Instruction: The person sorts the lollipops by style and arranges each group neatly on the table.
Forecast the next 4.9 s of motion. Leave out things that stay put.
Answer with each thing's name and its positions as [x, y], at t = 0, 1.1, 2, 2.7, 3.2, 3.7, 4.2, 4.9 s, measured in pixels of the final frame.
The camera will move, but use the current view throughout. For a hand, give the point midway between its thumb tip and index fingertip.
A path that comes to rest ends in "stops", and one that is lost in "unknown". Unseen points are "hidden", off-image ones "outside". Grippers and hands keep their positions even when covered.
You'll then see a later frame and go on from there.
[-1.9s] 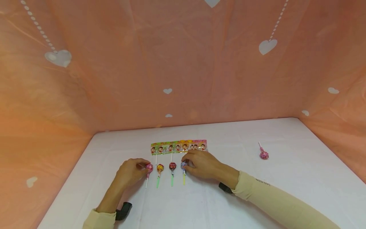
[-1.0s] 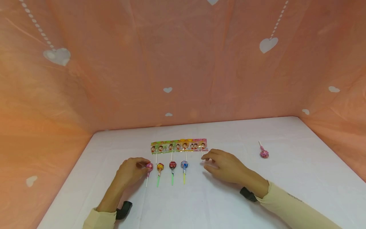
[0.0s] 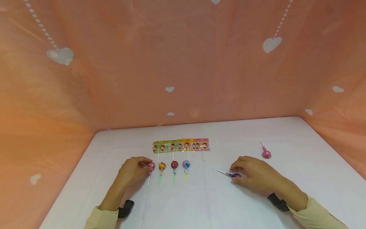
right hand: [230, 177] [233, 176] [235, 172] [234, 170] [231, 171] [230, 171] stops

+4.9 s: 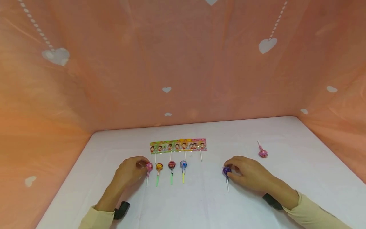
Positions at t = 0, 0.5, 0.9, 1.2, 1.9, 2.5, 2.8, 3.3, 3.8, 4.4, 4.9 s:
purple round lollipop: [227, 175] [225, 171] [225, 169] [225, 171] [215, 171] [209, 170] [206, 169] [200, 168] [196, 167] stops
right hand: [224, 171] [223, 167] [223, 165] [223, 167] [214, 167] [207, 166] [204, 165] [197, 164] [193, 163] [191, 163] [190, 164]

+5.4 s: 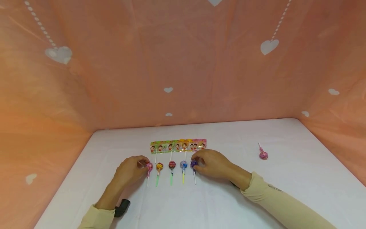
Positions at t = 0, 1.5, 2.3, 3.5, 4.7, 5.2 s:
right hand: [191, 165] [197, 162] [216, 157] [255, 151] [260, 154] [259, 154]

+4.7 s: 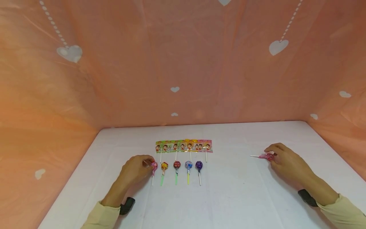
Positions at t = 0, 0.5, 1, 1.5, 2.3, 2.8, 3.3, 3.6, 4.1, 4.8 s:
pink round lollipop: [265, 156] [265, 156] [266, 159] [267, 161] [264, 160] [263, 160] [261, 161] [260, 162] [256, 161] [255, 161]
right hand: [266, 157] [266, 157] [266, 157] [264, 156] [261, 155] [261, 156] [258, 157] [258, 157] [256, 157] [253, 158]

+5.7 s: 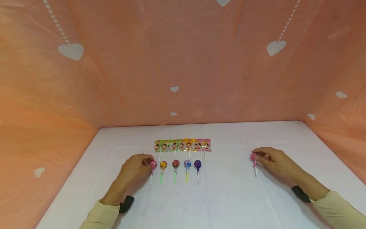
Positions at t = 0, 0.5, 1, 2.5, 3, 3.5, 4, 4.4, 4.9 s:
pink round lollipop: [254, 161] [250, 161] [246, 160] [236, 163] [227, 163] [221, 163] [216, 163] [212, 165] [208, 168]
right hand: [252, 156] [247, 156] [243, 156] [232, 158] [224, 159] [218, 158] [212, 159] [208, 161] [204, 164]

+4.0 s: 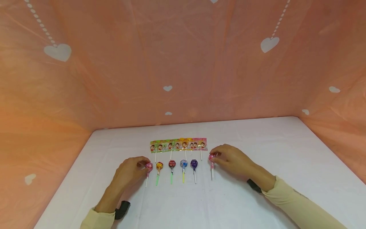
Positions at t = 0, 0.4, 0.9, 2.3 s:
pink round lollipop: [212, 162] [208, 165] [205, 167] [205, 167]
right hand: [209, 158] [205, 160] [200, 164] [202, 163]

